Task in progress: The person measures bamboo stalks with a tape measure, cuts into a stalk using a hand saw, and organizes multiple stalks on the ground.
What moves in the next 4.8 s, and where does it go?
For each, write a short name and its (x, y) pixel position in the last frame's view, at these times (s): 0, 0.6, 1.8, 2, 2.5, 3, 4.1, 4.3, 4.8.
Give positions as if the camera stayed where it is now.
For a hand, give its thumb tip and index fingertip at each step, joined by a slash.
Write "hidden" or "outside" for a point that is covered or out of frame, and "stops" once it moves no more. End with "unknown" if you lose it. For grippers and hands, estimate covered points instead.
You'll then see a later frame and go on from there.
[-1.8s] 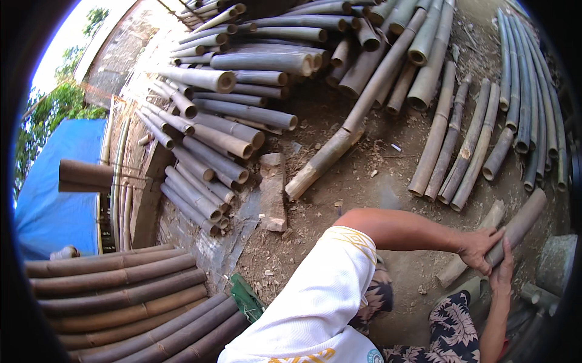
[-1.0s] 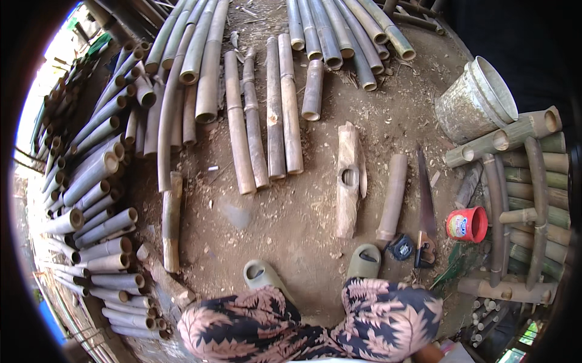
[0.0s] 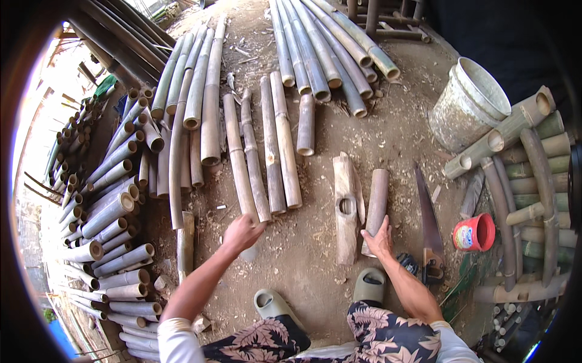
short brown bamboo piece: (376, 211) (422, 125) stops
pale bamboo stalk: (286, 140) (308, 176) (290, 247) (290, 247) (290, 247) (296, 246) (285, 247) (285, 249) (280, 244)
black tape measure: (407, 264) (407, 264) (402, 264) (375, 261) (373, 205) (381, 203) (375, 203) (380, 212) (404, 298)
notched wooden support block: (346, 209) (349, 199) (360, 217) stops
left hand: (267, 229)/(250, 227) (311, 208)/(324, 207) (335, 243)/(336, 246) (371, 251)/(370, 253) (210, 283)/(212, 284) (201, 288)/(197, 291) (355, 207)/(350, 200) (358, 212)/(337, 205) (357, 206)/(345, 203)
right hand: (366, 229)/(391, 211) (336, 240)/(364, 215) (404, 262)/(396, 252) (373, 257)/(365, 245) (385, 206)/(376, 187) (382, 211)/(374, 196) (377, 213)/(370, 198) (380, 225)/(378, 211) (395, 303)/(404, 289)

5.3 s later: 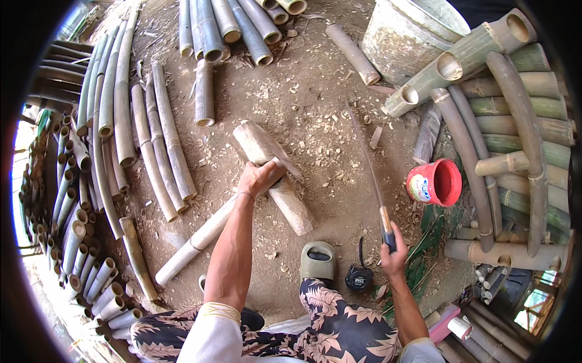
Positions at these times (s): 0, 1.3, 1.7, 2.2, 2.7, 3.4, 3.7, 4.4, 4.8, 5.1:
pale bamboo stalk: (216, 223) (231, 209) (237, 215) stops
hand saw: (375, 186) (379, 162) (347, 199) (353, 219) (353, 225) (328, 182) (344, 207) (334, 192) (321, 171) (337, 194)
left hand: (267, 171)/(273, 167) (296, 167)/(283, 152) (305, 170)/(291, 172) (304, 170)/(291, 172) (303, 170)/(289, 174) (299, 184)/(291, 171) (296, 187)/(288, 174) (296, 186)/(287, 170) (294, 179)/(287, 167) (294, 185)/(287, 173)
right hand: (383, 244)/(393, 224) (385, 249)/(395, 221) (376, 271)/(385, 246) (383, 290)/(387, 266) (383, 293)/(388, 273) (349, 239)/(353, 212) (372, 269)/(374, 247) (363, 256)/(366, 232) (348, 226)/(350, 202) (368, 255)/(370, 232)

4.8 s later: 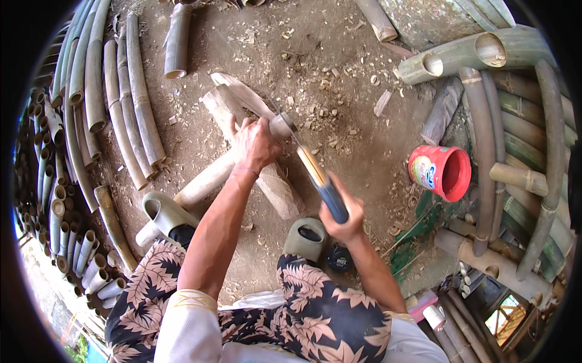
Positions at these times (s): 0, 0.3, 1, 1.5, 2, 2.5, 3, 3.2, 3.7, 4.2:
pale bamboo stalk: (211, 178) (210, 183) (210, 184) (210, 185) (209, 185) (207, 185) (205, 186) (204, 186) (202, 187) (192, 188)
hand saw: (300, 148) (320, 184) (307, 160) (312, 169) (317, 179) (324, 189) (326, 194) (316, 174) (320, 178) (330, 201)
right hand: (331, 210)/(337, 182) (351, 244)/(357, 219) (338, 226)/(345, 201) (340, 228)/(347, 203) (346, 237)/(351, 212) (351, 241)/(356, 218) (356, 248)/(362, 224) (346, 234)/(351, 209) (352, 235)/(355, 213) (366, 274)/(372, 251)

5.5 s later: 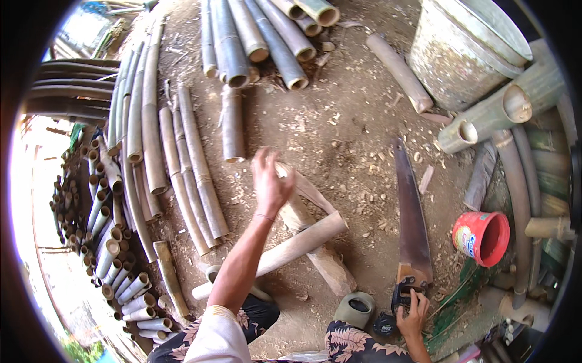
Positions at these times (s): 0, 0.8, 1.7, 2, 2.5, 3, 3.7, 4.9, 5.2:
pale bamboo stalk: (277, 257) (277, 257) (277, 257) (271, 255) (303, 308) (296, 309) (273, 253) (251, 238) (255, 238)
tan bamboo stalk: (179, 183) (162, 189) (177, 209) (171, 206) (275, 216) (283, 251) stops
hand saw: (412, 227) (409, 242) (370, 269) (370, 269) (370, 269) (370, 269) (370, 269) (412, 302) (398, 292)
left hand: (295, 167)/(279, 154) (201, 214)/(213, 208) (184, 241)/(199, 235) (188, 258)/(198, 248) (224, 296)/(220, 278) (219, 287)/(217, 274) (198, 295)/(205, 295) (188, 291)/(194, 292) (189, 290)/(195, 293)
right hand: (401, 310)/(413, 292) (398, 304)/(407, 286) (333, 291)/(327, 273) (291, 256)/(276, 243) (330, 315)/(317, 300) (333, 311)/(311, 297) (280, 249)/(268, 243) (422, 352)/(436, 329) (403, 325)/(415, 301)

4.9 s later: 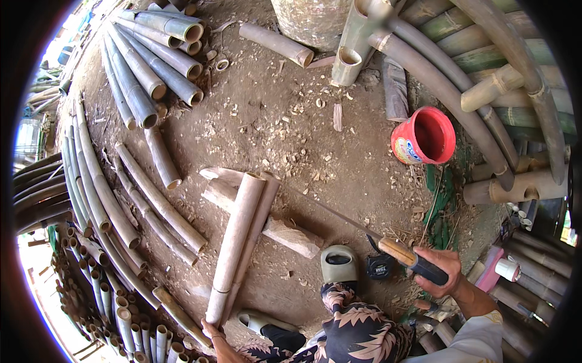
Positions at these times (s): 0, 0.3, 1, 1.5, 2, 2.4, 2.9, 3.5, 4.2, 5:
pale bamboo stalk: (233, 247) (236, 245) (194, 228) (137, 221) (150, 222) stops
tan bamboo stalk: (252, 240) (252, 240) (252, 240) (252, 240) (242, 253) (241, 253) (244, 252) stops
hand saw: (355, 225) (322, 218) (347, 156) (328, 189) (322, 210) (307, 230) (307, 230) (286, 214) (342, 246) (343, 244)
left hand: (200, 318)/(208, 318) (201, 317)/(209, 318) (235, 310)/(221, 306) (199, 216)/(174, 213) (282, 207)/(265, 191) (273, 190)/(265, 197) (274, 190)/(267, 200) (274, 193)/(265, 200) (280, 207)/(263, 196) (277, 206)/(261, 193)
right hand: (417, 277)/(417, 247) (377, 256)/(374, 226) (404, 224)/(407, 196) (396, 258)/(401, 222) (395, 269)/(399, 234) (376, 270)/(373, 242) (370, 270)/(365, 247) (351, 253)/(344, 229) (393, 282)/(389, 260) (394, 281)/(392, 258)

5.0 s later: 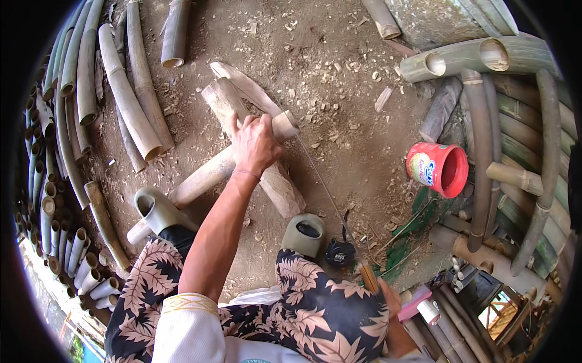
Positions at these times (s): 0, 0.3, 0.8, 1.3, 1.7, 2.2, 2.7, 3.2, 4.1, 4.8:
hand saw: (342, 222) (320, 170) (334, 196) (334, 204) (323, 174) (326, 187) (332, 199) (335, 209) (332, 204) (308, 141)
left hand: (281, 143)/(271, 120) (277, 137)/(271, 122) (280, 135)/(272, 118) (275, 143)/(268, 127) (275, 140)/(269, 123) (275, 141)/(269, 121) (270, 142)/(266, 124) (271, 145)/(266, 127) (269, 141)/(262, 122) (278, 139)/(272, 121)
right hand: (362, 279)/(373, 257) (349, 233)/(360, 209) (360, 258)/(371, 236) (362, 269)/(370, 246) (351, 239)/(362, 216) (359, 252)/(364, 228) (365, 274)/(373, 250) (367, 276)/(372, 254) (366, 270)/(372, 247) (327, 194)/(335, 166)

